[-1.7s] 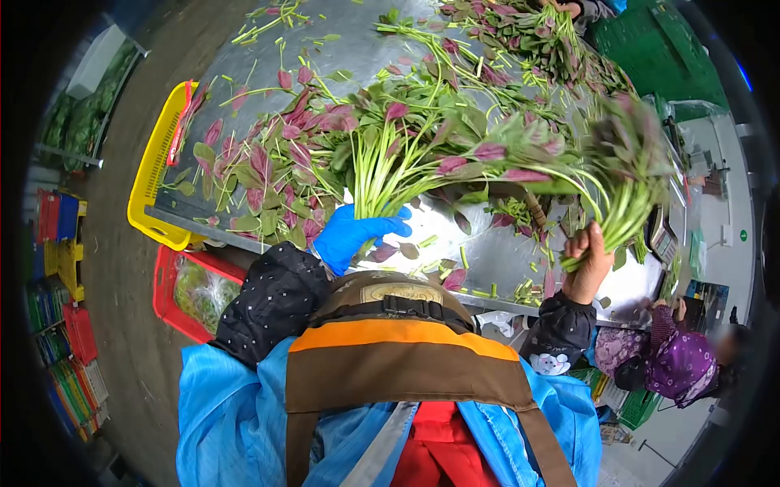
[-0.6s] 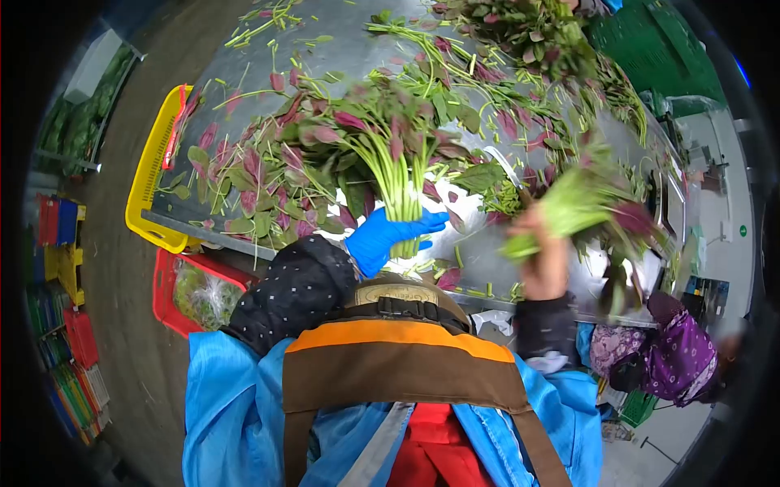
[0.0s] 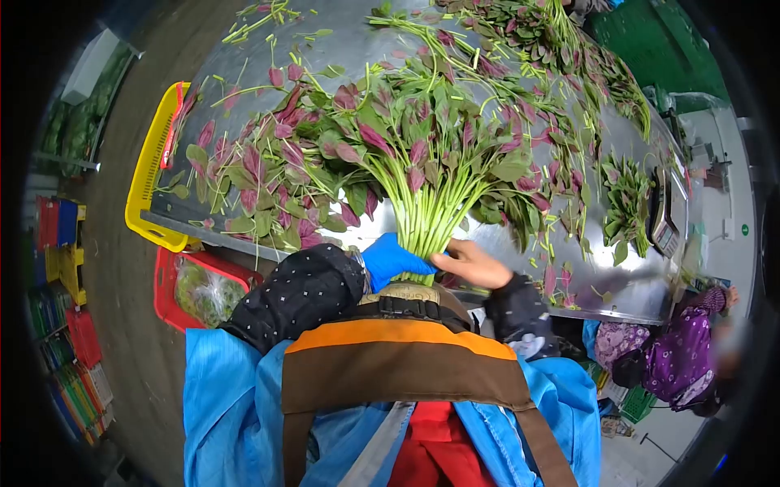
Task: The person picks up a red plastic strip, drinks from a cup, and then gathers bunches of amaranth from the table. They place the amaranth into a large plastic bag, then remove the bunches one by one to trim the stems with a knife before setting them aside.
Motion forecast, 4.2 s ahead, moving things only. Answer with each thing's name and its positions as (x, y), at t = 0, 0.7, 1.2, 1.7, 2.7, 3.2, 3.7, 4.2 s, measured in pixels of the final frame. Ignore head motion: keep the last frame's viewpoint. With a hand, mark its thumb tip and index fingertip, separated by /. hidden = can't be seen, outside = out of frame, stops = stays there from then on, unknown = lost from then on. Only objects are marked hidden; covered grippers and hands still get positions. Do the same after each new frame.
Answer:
large amaranth bunch: (427, 177) (422, 167) (419, 166) (425, 171) (449, 164) (457, 163) (468, 154) (556, 161)
left hand: (430, 267)/(439, 244) (432, 263)/(439, 237) (429, 267)/(435, 245) (428, 266)/(435, 244) (431, 265)/(441, 243) (435, 276)/(437, 253) (452, 276)/(443, 252) (415, 251)/(414, 224)
right hand: (436, 259)/(432, 246) (464, 306)/(455, 303) (421, 167)/(416, 150) (509, 264)/(505, 258) (502, 295)/(496, 293) (422, 241)/(405, 221) (432, 243)/(422, 224) (503, 221)/(491, 205)

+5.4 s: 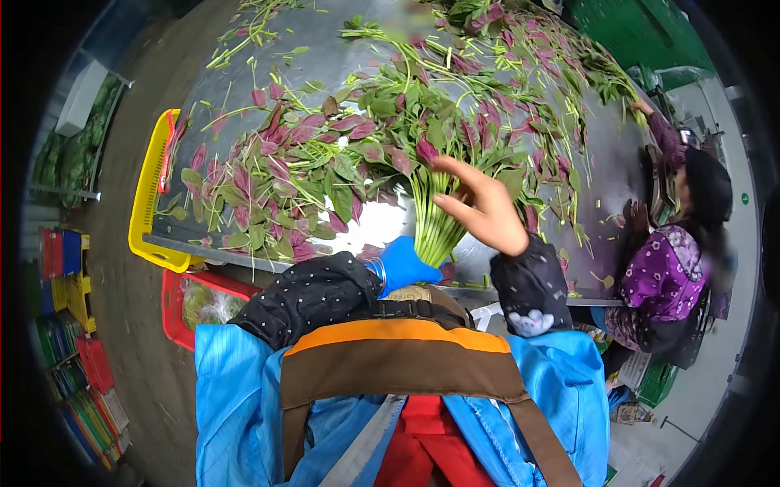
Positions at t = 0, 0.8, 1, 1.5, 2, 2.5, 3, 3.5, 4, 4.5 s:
large amaranth bunch: (439, 170) (444, 178) (448, 168) (451, 174) (500, 249) (518, 231) (595, 191) (518, 185) (530, 181) (530, 177)
left hand: (438, 276)/(439, 257) (439, 272)/(441, 249) (442, 269)/(444, 251) (437, 268)/(446, 254) (464, 211)/(475, 223) (449, 112)/(452, 101) (530, 282)/(533, 274) (496, 273)/(495, 260) (487, 283)/(485, 273) (489, 272)/(485, 264)
right hand: (440, 196)/(438, 177) (467, 273)/(462, 273) (450, 215)/(444, 189) (504, 247)/(498, 172) (484, 250)/(474, 221) (509, 235)/(498, 221) (558, 226)/(562, 209) (530, 257)/(533, 260) (495, 253)/(478, 245) (500, 254)/(492, 243)

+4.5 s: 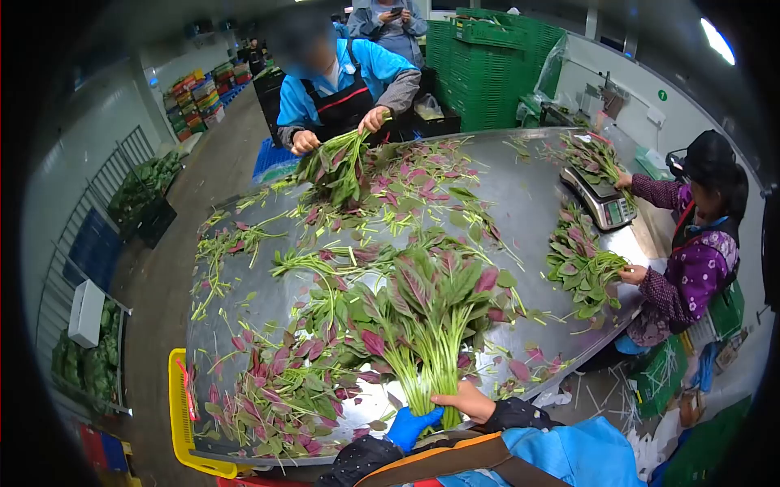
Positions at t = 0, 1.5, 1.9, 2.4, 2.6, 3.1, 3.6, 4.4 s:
large amaranth bunch: (433, 329) (473, 338) (472, 328) (494, 321) (504, 308) (547, 273) (571, 216) (531, 266)
left hand: (439, 414)/(438, 408) (514, 379)/(508, 370) (516, 377)/(511, 370) (535, 379)/(519, 364) (534, 389)/(518, 371) (528, 346)/(510, 321) (505, 329)/(474, 309) (507, 311)/(507, 311)
right hand: (433, 400)/(428, 393) (507, 355)/(503, 363) (510, 362)/(504, 357) (521, 371)/(499, 368) (513, 381)/(504, 373) (552, 309)/(536, 307) (593, 268)/(575, 265) (541, 323)/(528, 310)

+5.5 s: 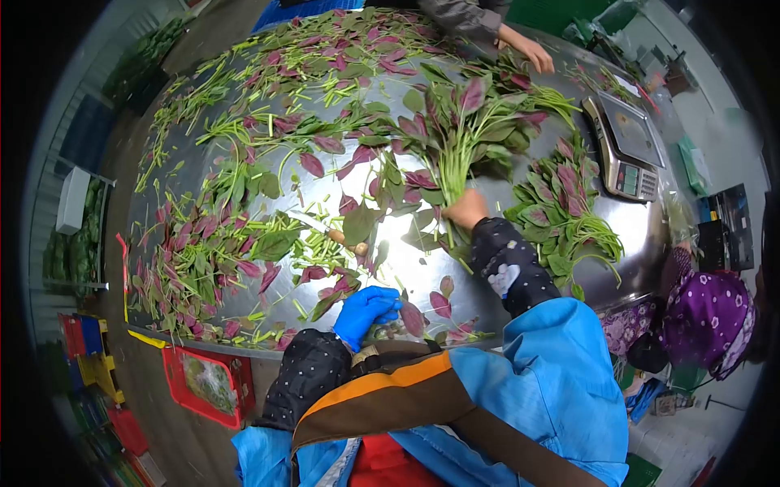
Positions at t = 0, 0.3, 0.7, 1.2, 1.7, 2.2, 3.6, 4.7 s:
large amaranth bunch: (461, 146) (479, 164) (458, 219) (535, 207) (596, 228) (587, 220) hidden hidden
pile of loose amaranth leaves: (201, 268) (201, 268) (201, 268) (201, 268) (201, 268) (201, 268) (170, 256) hidden
left hand: (385, 301)/(393, 295) (398, 278)/(401, 261) (424, 319)/(424, 302) (419, 307)/(427, 283) (380, 313)/(387, 305) (379, 316)/(383, 309) (161, 283)/(163, 270) (151, 305)/(145, 295)
right hand: (445, 210)/(456, 200) (457, 213)/(456, 200) (436, 290)/(431, 267) (550, 281)/(544, 250) (583, 266)/(581, 264) (591, 262)/(605, 257) (136, 251)/(139, 245) (348, 132)/(365, 132)

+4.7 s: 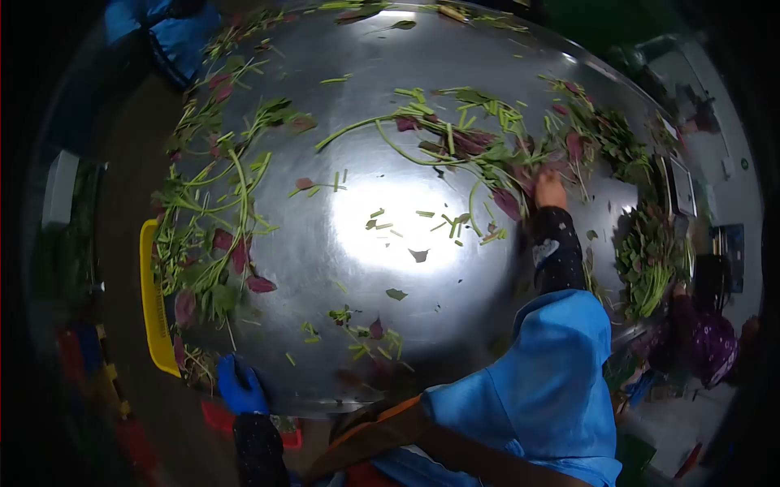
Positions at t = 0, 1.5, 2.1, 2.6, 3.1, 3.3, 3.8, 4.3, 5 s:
small amaranth bunch: (487, 146) (280, 318) (295, 340) (286, 367) (282, 375) (260, 412) (269, 389) (267, 390) (279, 381)
left hand: (246, 373)/(230, 359) (320, 359)/(339, 347) (333, 384)/(335, 375) (321, 412)/(321, 391) (324, 421)/(333, 409) (299, 441)/(304, 428) (324, 416)/(326, 405) (327, 415)/(334, 397) (337, 405)/(339, 393)
right hand: (539, 173)/(547, 173) (511, 308)/(519, 286) (345, 368)/(348, 359) (327, 397)/(327, 390) (341, 381)/(349, 366) (339, 370)/(345, 364) (331, 393)/(327, 384) (322, 409)/(323, 409) (321, 402)/(327, 403)

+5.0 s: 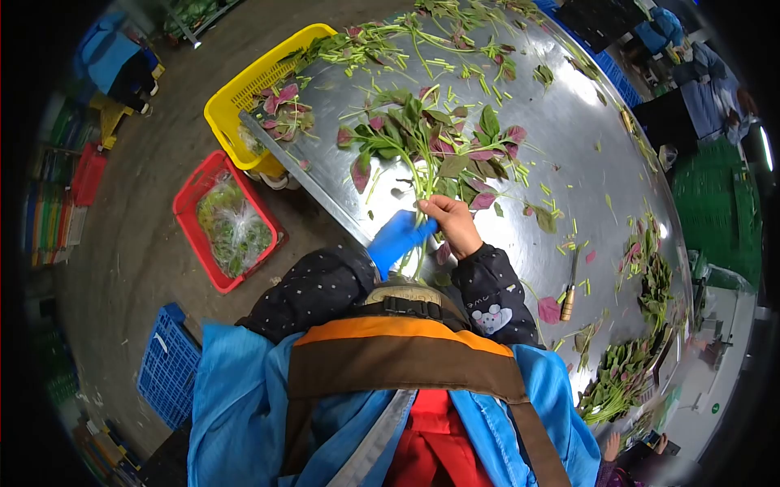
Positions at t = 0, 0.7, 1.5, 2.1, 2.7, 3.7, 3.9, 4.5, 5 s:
small amaranth bunch: (408, 158) (427, 163) (444, 142) (412, 125) (447, 162) (662, 344) (628, 372) (618, 377) hidden
curved knife with wooden handle: (570, 284) (570, 284) (570, 284) (570, 284) (570, 284) (570, 284) (570, 284) (570, 284) (581, 269)
left hand: (425, 219)/(425, 219) (422, 199)/(424, 193) (429, 213)/(436, 218) (419, 204)/(431, 192) (450, 259)/(449, 267) (523, 351)/(521, 354) (527, 356)/(525, 358) (536, 360)/(530, 358) (523, 329)/(542, 318)
right hand: (422, 202)/(418, 210) (423, 209)/(423, 211) (423, 178)/(421, 177) (479, 203)/(480, 198) (435, 223)/(443, 230) (645, 396)/(648, 395) (629, 405)/(631, 404) (630, 391)/(630, 390) (573, 284)/(584, 277)

